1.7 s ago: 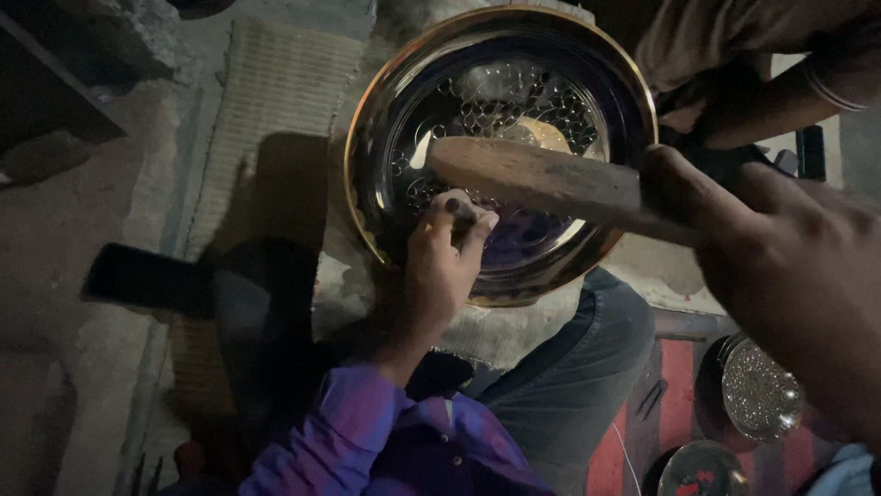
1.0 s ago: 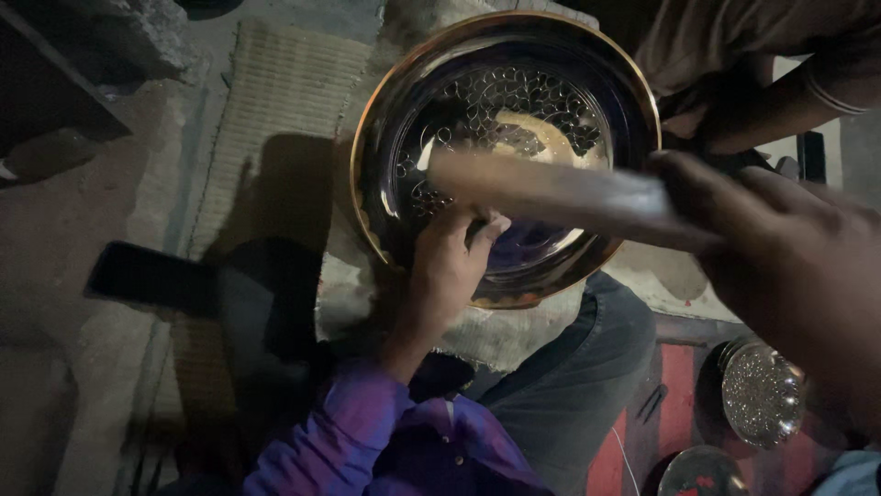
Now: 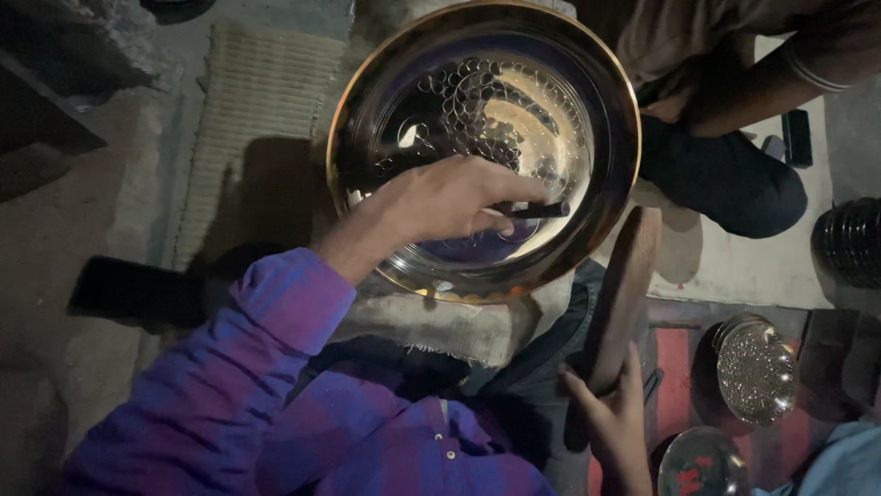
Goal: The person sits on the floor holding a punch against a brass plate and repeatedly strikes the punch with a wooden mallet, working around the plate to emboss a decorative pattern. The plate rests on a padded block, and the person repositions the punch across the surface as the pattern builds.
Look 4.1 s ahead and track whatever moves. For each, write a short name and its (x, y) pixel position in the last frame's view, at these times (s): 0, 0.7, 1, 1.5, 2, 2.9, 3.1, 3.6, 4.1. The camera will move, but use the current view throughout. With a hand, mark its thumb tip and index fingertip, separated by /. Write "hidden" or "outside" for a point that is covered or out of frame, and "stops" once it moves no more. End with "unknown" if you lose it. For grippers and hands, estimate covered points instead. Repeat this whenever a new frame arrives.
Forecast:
wooden mallet: (619, 310) (617, 298) (608, 301) (632, 310) (583, 319) (632, 316) (670, 257) (644, 178) (619, 262)
dark metal punch: (530, 211) (519, 211) (538, 229) (536, 231) (528, 254) (538, 221) (517, 205) (486, 191) (521, 230)
left hand: (516, 239)/(558, 197) (515, 235)/(549, 204) (508, 244)/(558, 220) (510, 245)/(558, 221) (511, 246)/(551, 257) (506, 230)/(548, 215) (505, 222)/(539, 193) (493, 219)/(496, 188) (497, 235)/(532, 219)
right hand: (568, 374)/(602, 337) (567, 360)/(607, 323) (566, 367)/(611, 324) (592, 355)/(633, 316) (547, 366)/(598, 330) (590, 346)/(641, 298) (613, 315)/(675, 259) (643, 272)/(699, 177) (611, 323)/(656, 272)

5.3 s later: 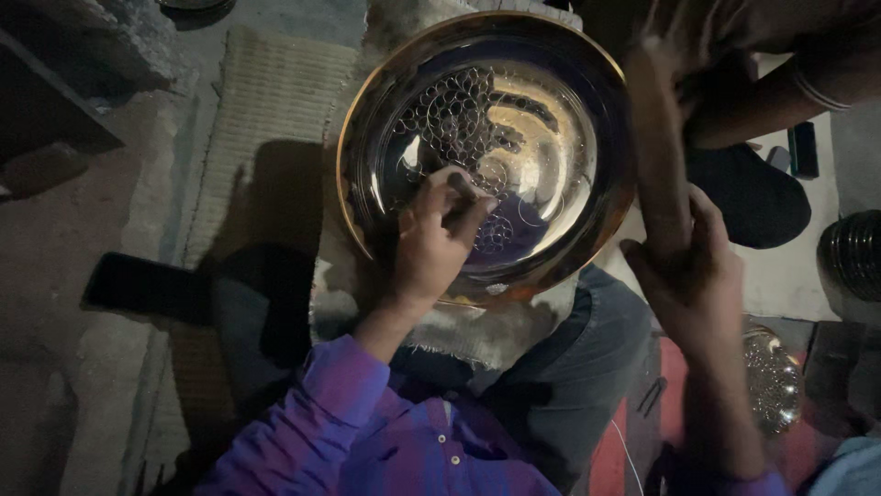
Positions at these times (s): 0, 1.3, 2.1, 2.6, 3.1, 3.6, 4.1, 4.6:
wooden mallet: (661, 165) (634, 151) (709, 268) (732, 336) (653, 264) (664, 217) (690, 266) (682, 307)
dark metal punch: (461, 189) (483, 206) (521, 193) (560, 250) (550, 222) (515, 202) (547, 226) (559, 238)
left hand: (489, 207)/(471, 184) (510, 217)/(494, 191) (526, 220)/(538, 176) (537, 252)/(583, 243) (531, 237)/(570, 208) (515, 226)/(523, 201) (539, 243)/(565, 209) (534, 248)/(579, 227)
right hand: (627, 247)/(678, 184) (696, 231)/(719, 141) (663, 375)/(698, 319) (613, 361)/(694, 342) (644, 325)/(694, 286) (685, 295)/(711, 223) (646, 356)/(698, 306) (615, 352)/(661, 321)

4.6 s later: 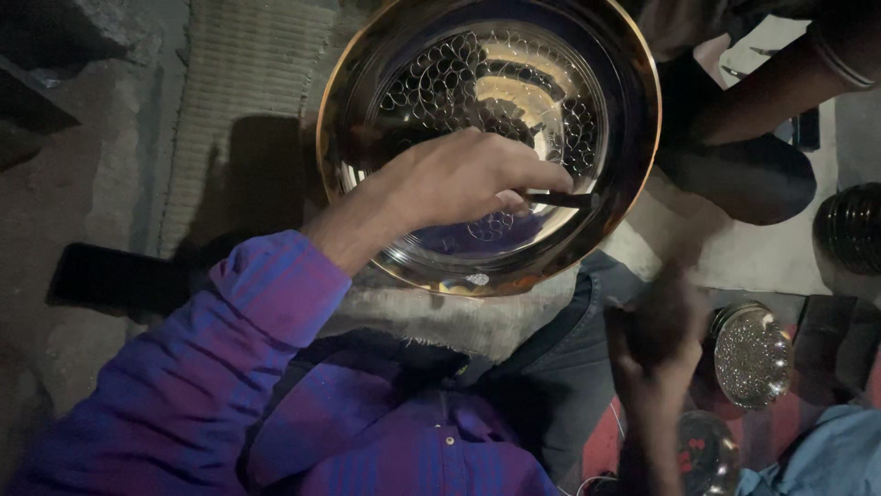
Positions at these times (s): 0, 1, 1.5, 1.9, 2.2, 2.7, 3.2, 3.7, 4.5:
wooden mallet: (674, 269) (644, 291) (629, 224) (644, 190) (679, 197) (735, 257) (607, 276) (617, 259) (570, 173)
dark metal punch: (553, 198) (552, 222) (532, 187) (509, 166) (482, 160) (534, 183) (540, 212) (532, 199) (457, 177)
left hand: (528, 210)/(574, 187) (521, 217)/(569, 218) (513, 204)/(551, 171) (503, 188)/(520, 149) (501, 179)/(506, 139) (517, 200)/(555, 172) (513, 200)/(556, 205) (507, 191)/(549, 186) (481, 189)/(475, 151)
right hand: (607, 315)/(653, 283) (575, 326)/(634, 301) (638, 301)/(674, 251) (664, 255)/(697, 191) (656, 271)/(723, 205) (622, 296)/(655, 282) (575, 317)/(624, 288) (631, 306)/(638, 280) (652, 237)/(658, 162)

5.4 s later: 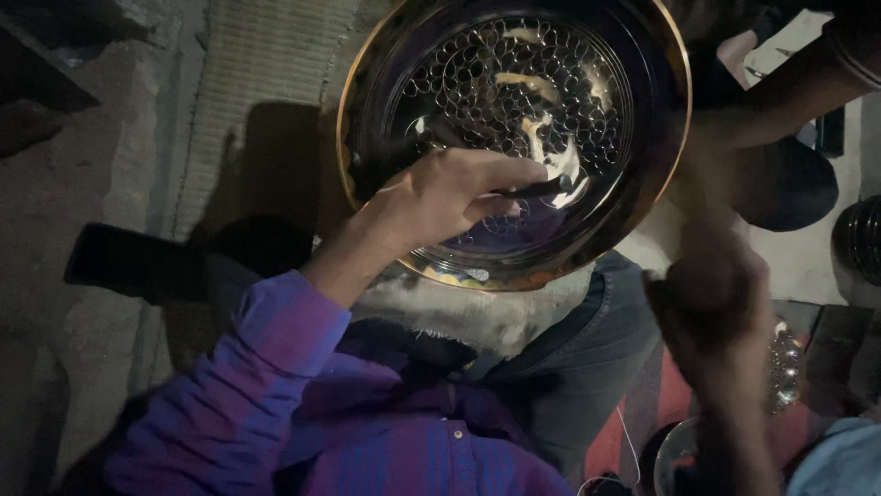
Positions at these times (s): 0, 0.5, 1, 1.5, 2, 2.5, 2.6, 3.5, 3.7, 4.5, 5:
wooden mallet: (705, 220) (626, 274) (664, 217) (649, 154) (596, 188) (777, 193) (629, 200) (637, 244) (624, 209) (613, 169) (680, 114)
dark metal punch: (534, 189) (553, 227) (522, 189) (487, 185) (465, 195) (507, 182) (514, 186) (537, 209) (521, 188) (463, 201) (424, 188)
left hand: (516, 210)/(548, 171) (526, 220)/(570, 216) (505, 210)/(531, 172) (495, 208)/(494, 170) (487, 209)/(479, 179) (510, 208)/(518, 173) (511, 210)/(525, 173) (508, 211)/(552, 193) (504, 200)/(524, 176) (486, 215)/(473, 187) (459, 217)/(441, 184)
right hand: (655, 287)/(710, 237) (598, 325)/(649, 295) (643, 289)/(673, 223) (669, 239)/(709, 156) (703, 253)/(699, 177) (677, 247)/(741, 185) (679, 266)/(710, 204) (616, 302)/(656, 263) (638, 271)/(666, 234) (663, 242)/(693, 151) (624, 211)/(668, 172)

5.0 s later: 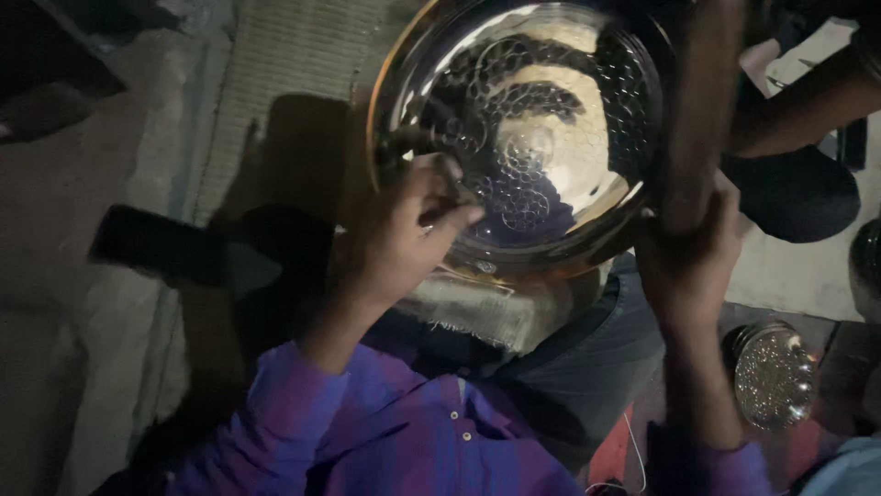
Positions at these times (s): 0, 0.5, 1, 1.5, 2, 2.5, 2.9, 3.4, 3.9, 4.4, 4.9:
wooden mallet: (702, 117) (652, 197) (599, 190) (679, 239) (636, 299) (604, 260) (701, 227) (610, 184) (653, 135) (579, 161) (734, 112)
dark metal punch: (443, 182) (509, 174) (505, 173) (527, 194) (530, 229) (505, 172) (518, 164) (515, 161) (497, 160) (470, 170) (507, 160)
large embossed brass plate: (544, 110) (550, 86) stops
left hand: (477, 212)/(461, 179) (503, 196)/(516, 159) (500, 195)/(518, 153) (507, 202)/(545, 179) (505, 216)/(546, 222) (494, 196)/(520, 155) (495, 180)/(526, 151) (509, 179)/(535, 141) (504, 180)/(501, 142) (497, 176)/(485, 161) (515, 182)/(510, 143)
right hand: (640, 213)/(687, 175) (617, 271)/(667, 229) (632, 267)/(657, 213) (610, 300)/(670, 267) (575, 318)/(651, 303) (567, 309)/(617, 275) (604, 280)/(676, 244) (661, 256)/(682, 198) (662, 213)/(695, 132) (683, 211)/(666, 132) (659, 205)/(689, 136)

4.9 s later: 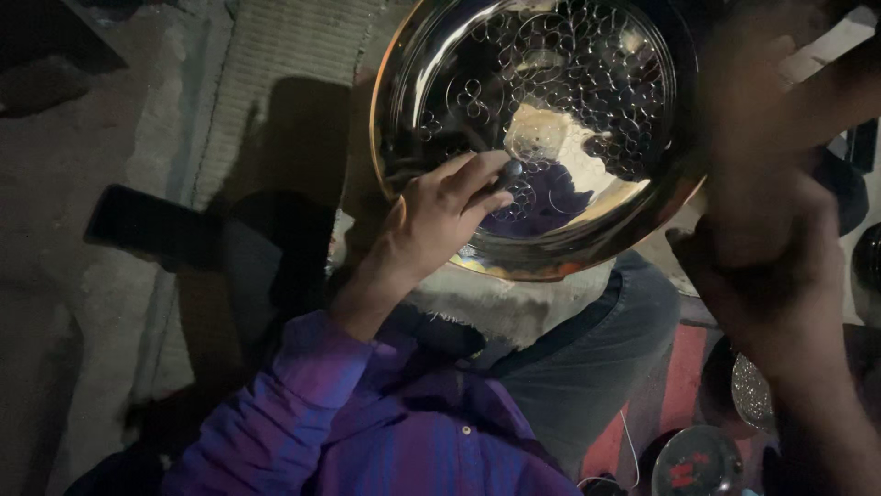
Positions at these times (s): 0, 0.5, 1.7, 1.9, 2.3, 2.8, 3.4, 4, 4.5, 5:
wooden mallet: (750, 145) (616, 222) (624, 252) (595, 225) (709, 170) (594, 154) (585, 156) (645, 126) (642, 214) (614, 265)
dark metal punch: (501, 176) (517, 196) (506, 175) (515, 174) (513, 172) (484, 167) (465, 170) (489, 168) (529, 187) (544, 224)
left hand: (510, 200)/(505, 158) (516, 207)/(547, 171) (513, 197)/(528, 142) (514, 196)/(537, 150) (513, 193)/(530, 149) (492, 193)/(486, 146) (492, 193)/(477, 165) (505, 193)/(502, 149) (523, 211)/(548, 165) (531, 219)/(576, 213)
right hand: (662, 239)/(699, 168) (676, 283)/(695, 230) (597, 322)/(648, 276) (624, 300)/(648, 257) (655, 254)/(728, 187) (674, 226)/(697, 159) (698, 221)/(695, 147) (683, 217)/(733, 132) (693, 289)/(716, 237) (606, 327)/(648, 293)

